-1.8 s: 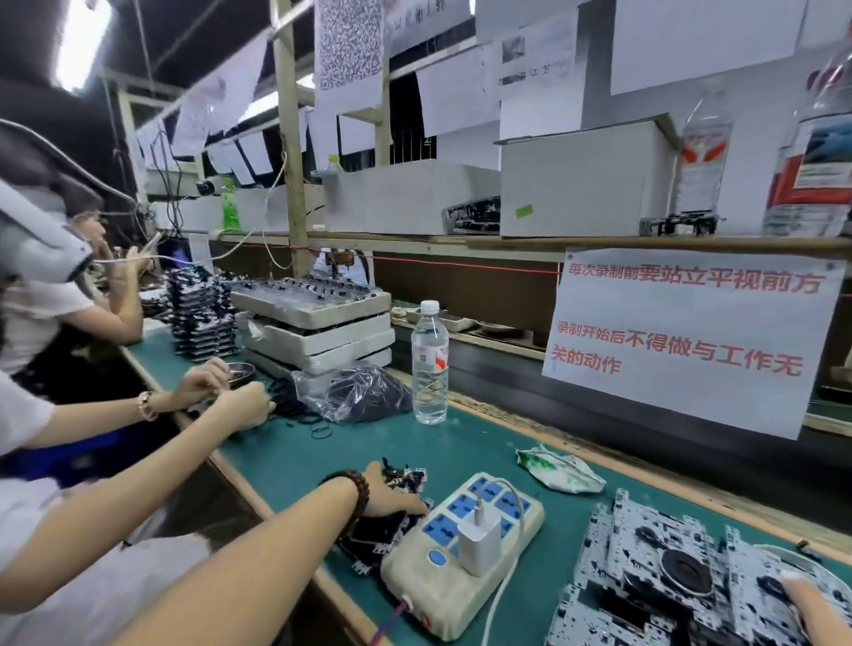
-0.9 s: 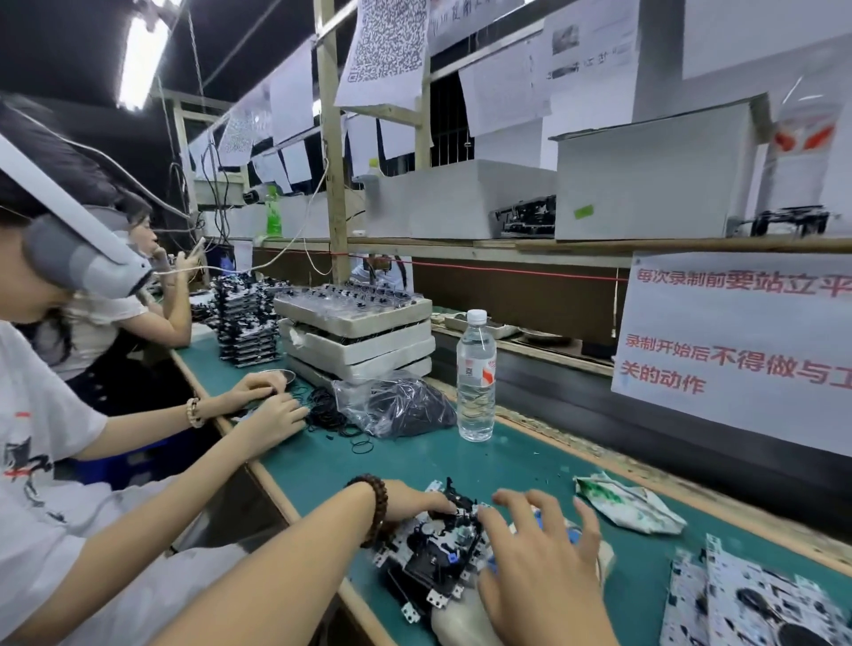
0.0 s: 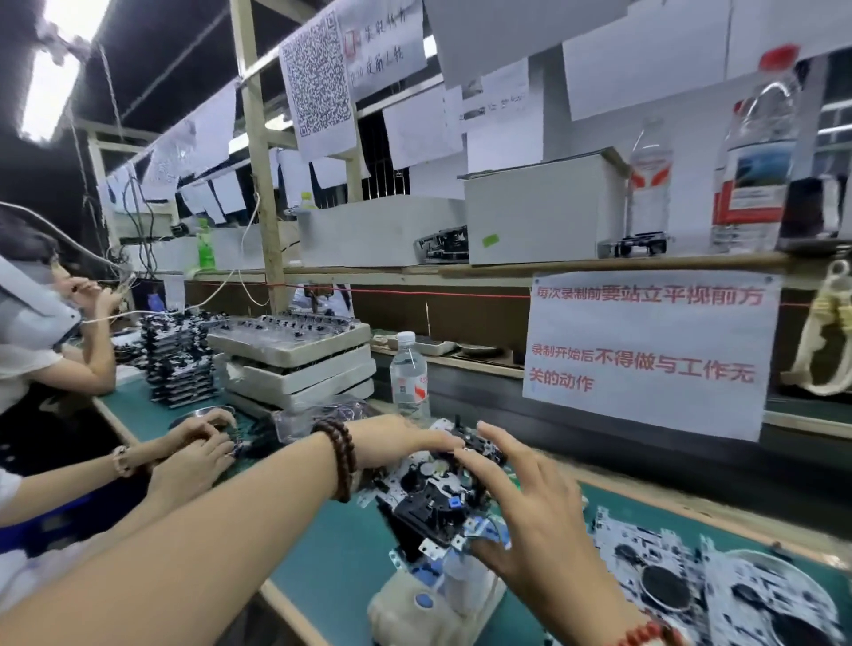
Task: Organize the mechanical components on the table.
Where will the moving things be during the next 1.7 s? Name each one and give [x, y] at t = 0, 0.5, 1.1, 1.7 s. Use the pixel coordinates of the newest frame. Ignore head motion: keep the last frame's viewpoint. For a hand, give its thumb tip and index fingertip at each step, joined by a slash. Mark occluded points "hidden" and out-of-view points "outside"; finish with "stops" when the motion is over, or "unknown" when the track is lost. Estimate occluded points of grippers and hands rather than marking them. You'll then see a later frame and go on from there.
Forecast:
metal cassette mechanism with black flywheel: [439, 493] [554, 551] [694, 568] [742, 576]
metal cassette mechanism with black flywheel: [415, 530] [503, 586] [642, 572] [664, 556]
left hand: [467, 433]/[451, 445] [562, 482]/[549, 495] [625, 531]/[619, 513] [714, 544]/[647, 504]
right hand: [448, 565]/[445, 439] [586, 596]/[556, 540] [654, 596]/[668, 568] [689, 601]/[680, 583]

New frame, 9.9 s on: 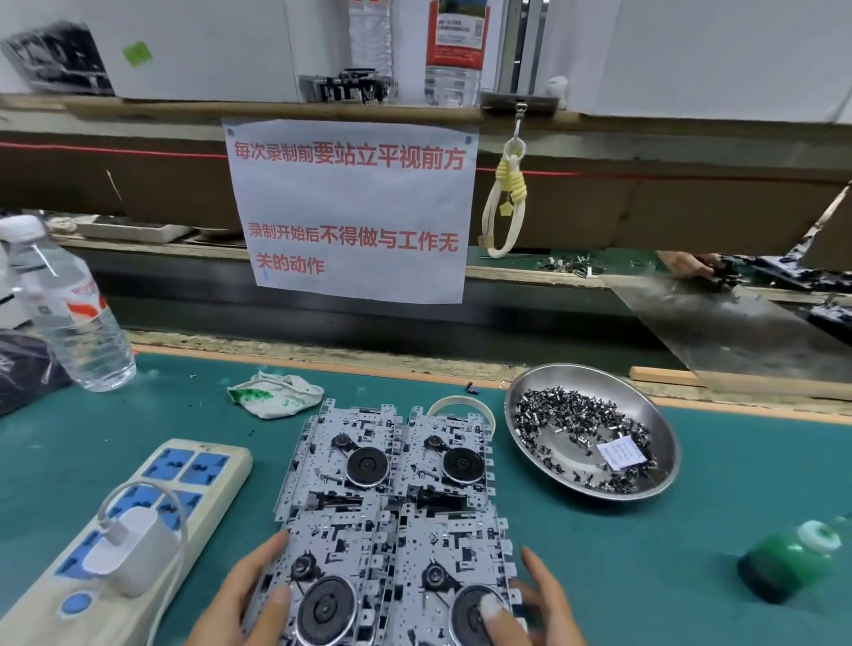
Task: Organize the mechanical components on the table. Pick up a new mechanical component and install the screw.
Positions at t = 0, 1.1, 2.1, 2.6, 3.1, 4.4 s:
metal cassette mechanism with black flywheel: hidden [453, 577] [467, 586] [428, 581] [664, 594] outside

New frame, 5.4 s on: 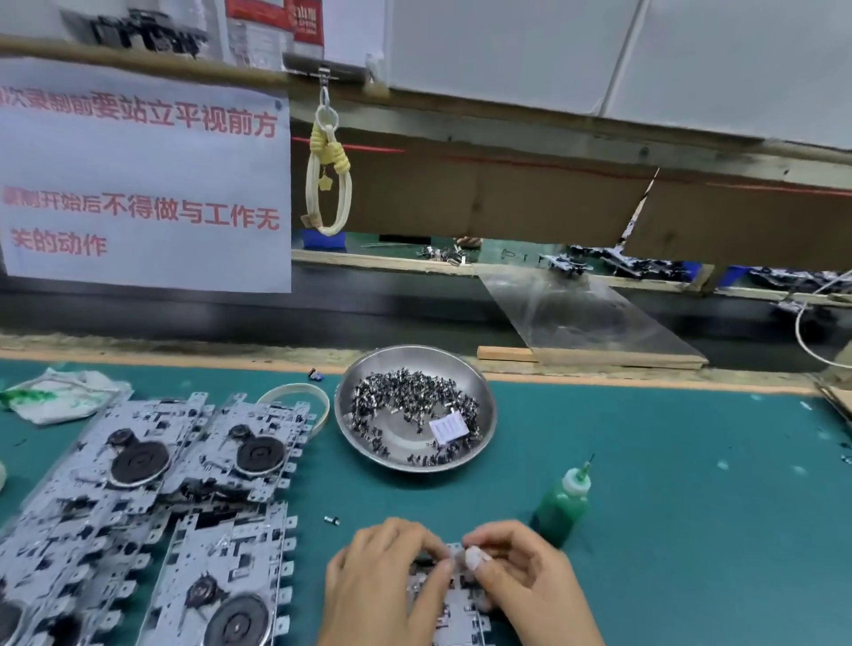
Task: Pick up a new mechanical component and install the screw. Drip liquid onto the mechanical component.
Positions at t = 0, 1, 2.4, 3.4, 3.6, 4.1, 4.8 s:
metal cassette mechanism with black flywheel: [450, 606] [449, 615] outside outside outside outside outside
green squeeze bottle with nozzle: [560, 510] [560, 510] [560, 510] [565, 503] [593, 499] [579, 541] [604, 575]
small screw: [457, 555] [455, 580] [462, 577] hidden hidden hidden hidden
left hand: [460, 549]/[460, 556] [433, 587]/[443, 523] [460, 578]/[483, 590] [413, 550]/[437, 545] [424, 536]/[450, 545] [422, 535]/[448, 536] outside/[408, 588]
right hand: [462, 563]/[460, 553] [457, 590]/[456, 591] [463, 576]/[469, 559] [546, 514]/[551, 498] [619, 502]/[622, 507] [560, 542]/[555, 514] [593, 563]/[580, 553]

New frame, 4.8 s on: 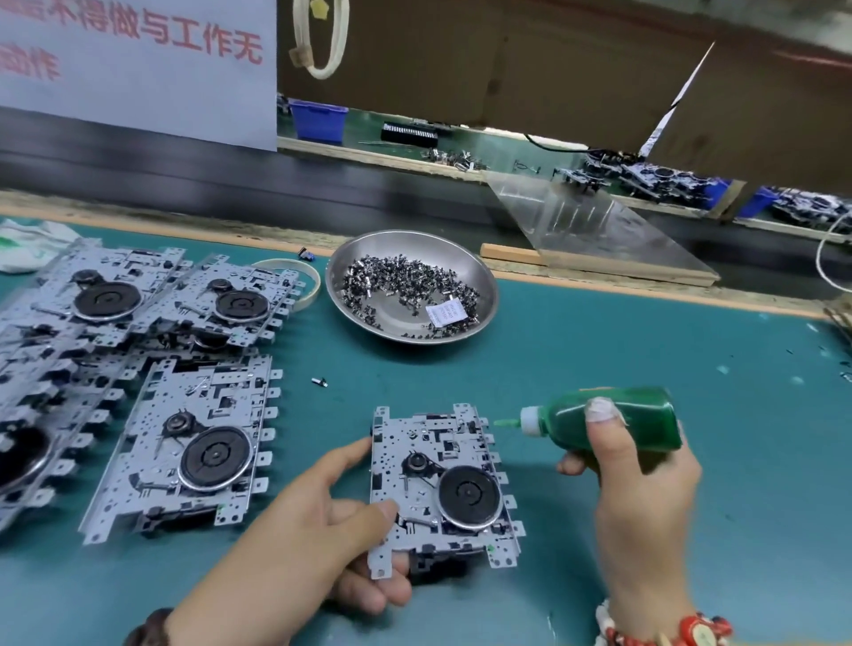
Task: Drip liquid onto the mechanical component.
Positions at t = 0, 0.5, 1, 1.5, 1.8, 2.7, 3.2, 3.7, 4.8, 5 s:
green squeeze bottle with nozzle: [606, 421] [601, 423] [596, 423] [593, 427] [592, 429] [593, 430] [591, 431] [600, 431] [545, 444] [547, 443]
right hand: [598, 404]/[580, 408] [594, 405]/[575, 410] [580, 406]/[570, 412] [570, 409]/[574, 421] [570, 407]/[574, 421] [570, 408]/[573, 427] [571, 407]/[573, 426] [580, 406]/[584, 429] [528, 426]/[513, 433] [517, 413]/[516, 433]

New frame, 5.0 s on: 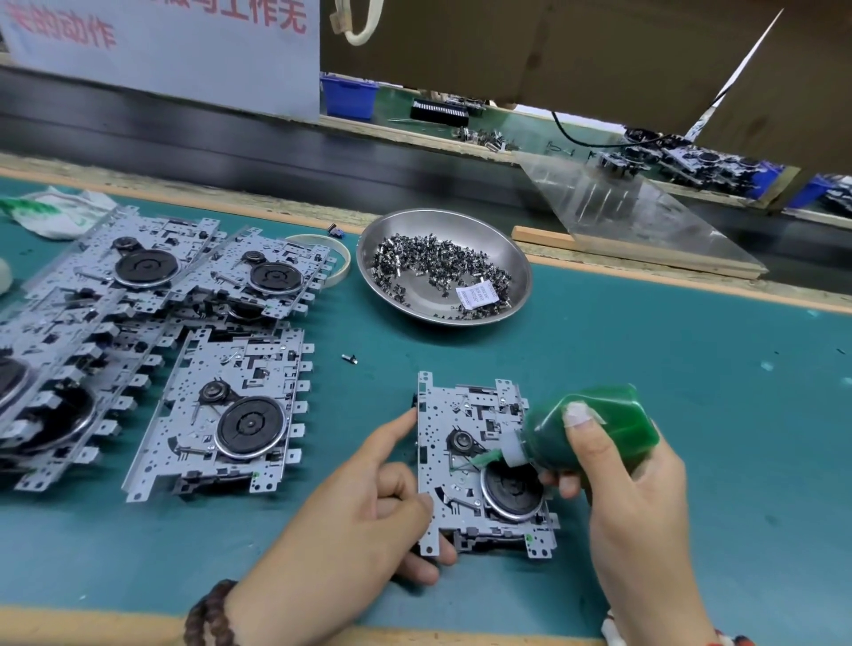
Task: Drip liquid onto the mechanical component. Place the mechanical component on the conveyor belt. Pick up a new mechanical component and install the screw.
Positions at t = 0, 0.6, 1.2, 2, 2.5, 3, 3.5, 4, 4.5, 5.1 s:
metal cassette mechanism with black flywheel: [482, 465] [483, 465] [505, 427] [598, 282] [615, 239] [596, 179] stops
metal cassette mechanism with black flywheel: [226, 412] [226, 412] [226, 412] [226, 412] [226, 412] [226, 412] [226, 412] [226, 412] [230, 409] [324, 462]
green squeeze bottle with nozzle: [586, 432] [606, 424] [669, 378] hidden hidden hidden [629, 413] stops
left hand: [432, 492]/[431, 403] [436, 487]/[432, 397] [473, 440]/[483, 381] [593, 274]/[579, 235] [596, 232]/[614, 225] [621, 173]/[590, 161] [480, 208]/[464, 200] [281, 336]/[288, 298] [263, 461]/[294, 348] [427, 539]/[405, 406]
right hand: [558, 398]/[553, 419] [593, 404]/[571, 401] [725, 429]/[608, 373] [704, 313]/[706, 283] [657, 233]/[656, 236] [633, 186]/[622, 185] [474, 233]/[471, 262] [293, 383]/[309, 395] [351, 348]/[364, 336] [422, 355]/[423, 363]

